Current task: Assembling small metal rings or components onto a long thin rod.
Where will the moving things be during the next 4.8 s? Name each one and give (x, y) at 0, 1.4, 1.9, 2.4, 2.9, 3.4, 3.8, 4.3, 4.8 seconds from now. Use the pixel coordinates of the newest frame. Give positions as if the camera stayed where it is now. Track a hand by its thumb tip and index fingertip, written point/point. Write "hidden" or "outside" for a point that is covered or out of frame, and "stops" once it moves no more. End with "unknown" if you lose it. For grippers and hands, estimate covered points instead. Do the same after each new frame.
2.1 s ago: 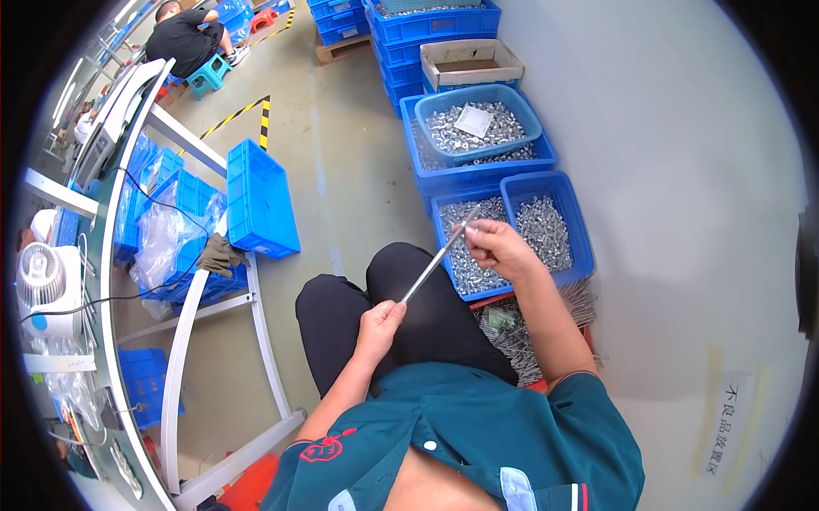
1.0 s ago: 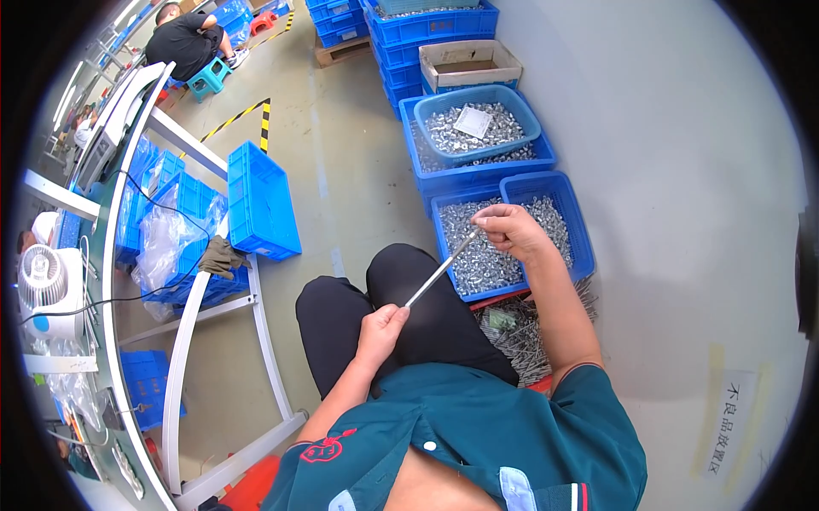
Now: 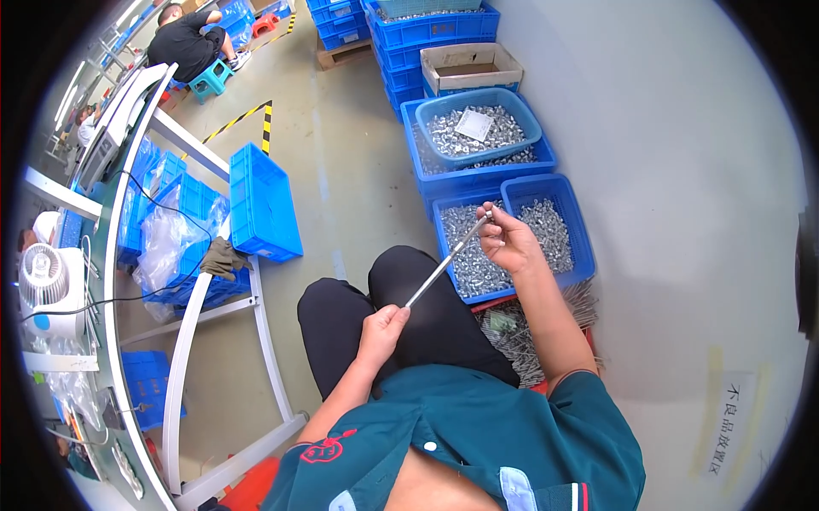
handful of small metal rings: (495, 225) (495, 223) (495, 225) (472, 253) (493, 228) (486, 235) (486, 248) (491, 236) (497, 223)
right hand: (497, 207)/(488, 206) (500, 205)/(488, 213) (487, 211)/(480, 215) (462, 241)/(456, 245) (500, 215)/(492, 222) (471, 235)/(474, 233) (487, 238)/(476, 234) (497, 218)/(483, 218) (505, 207)/(494, 218)

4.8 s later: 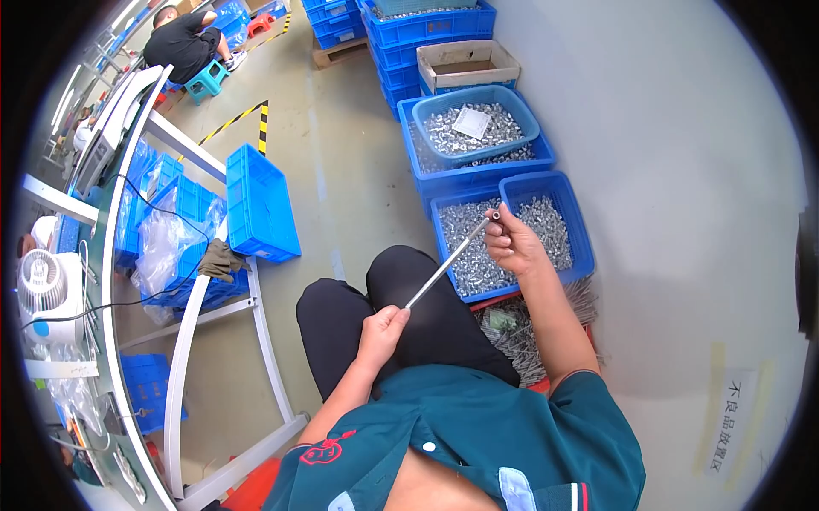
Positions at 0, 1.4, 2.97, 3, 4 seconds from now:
handful of small metal rings: (496, 221) (471, 238) (492, 219) stops
right hand: (505, 206)/(494, 217) (466, 227)/(457, 231) (491, 207)/(486, 214) (490, 207)/(486, 215) (503, 207)/(489, 206)

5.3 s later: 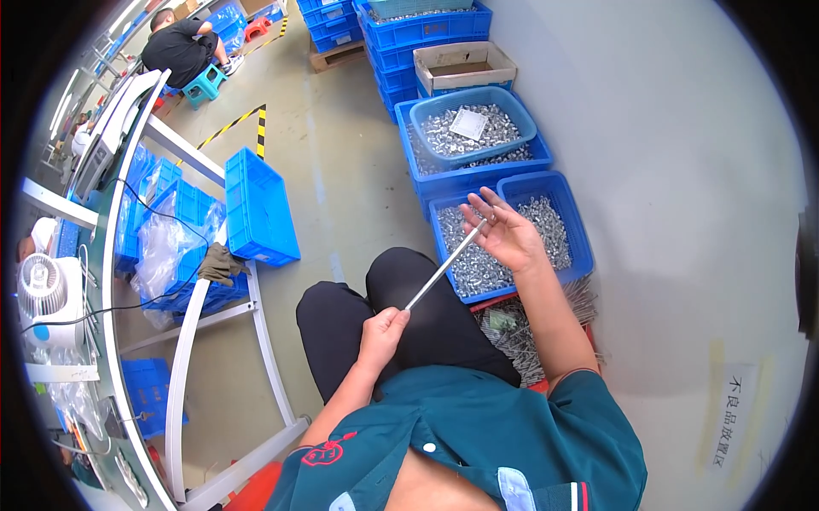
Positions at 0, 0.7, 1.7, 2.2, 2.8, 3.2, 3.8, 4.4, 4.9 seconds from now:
long thin metal rod: (448, 263) (447, 266) (444, 262) (463, 236) (515, 279) hidden hidden hidden hidden
left hand: (405, 312)/(398, 331) (405, 313)/(397, 330) (403, 315)/(397, 331) (425, 286)/(423, 310) (478, 309)/(471, 329) (277, 433)/(297, 419) (305, 458)/(294, 464) (253, 411)/(234, 392) (285, 358)/(289, 360)
right hand: (496, 207)/(484, 192) (490, 214)/(488, 202) (486, 210)/(478, 215) (483, 247)/(476, 240) (533, 238)/(519, 244) (516, 269)/(510, 271) (490, 280)/(492, 280) (477, 278)/(495, 257) (463, 262)/(474, 245)

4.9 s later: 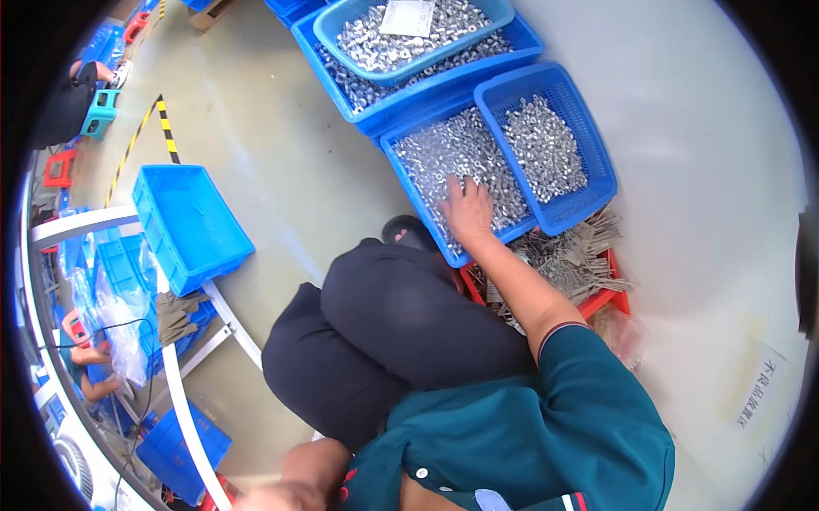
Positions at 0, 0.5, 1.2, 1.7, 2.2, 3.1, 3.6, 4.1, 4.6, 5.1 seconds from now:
long thin metal rod: hidden (232, 302) (355, 288) (402, 302) (449, 311) (446, 267) (445, 242) (431, 226) (426, 244) (433, 249)
handful of small metal rings: hidden (460, 189) (461, 179) (479, 183) (497, 181) (492, 173) (526, 174) (531, 191) (509, 177) (510, 183)
left hand: outside (314, 383)/(356, 385) (377, 382)/(399, 389) (401, 381)/(411, 394) (423, 385)/(427, 399) unknown
right hand: (444, 203)/(453, 178) (451, 167)/(444, 171) (475, 155)/(452, 160) (476, 156)/(466, 164) (495, 154)/(479, 157) (483, 132)/(461, 138) (512, 137)/(489, 143) (521, 148)/(485, 155) (500, 144)/(473, 151) (496, 147)/(480, 155)

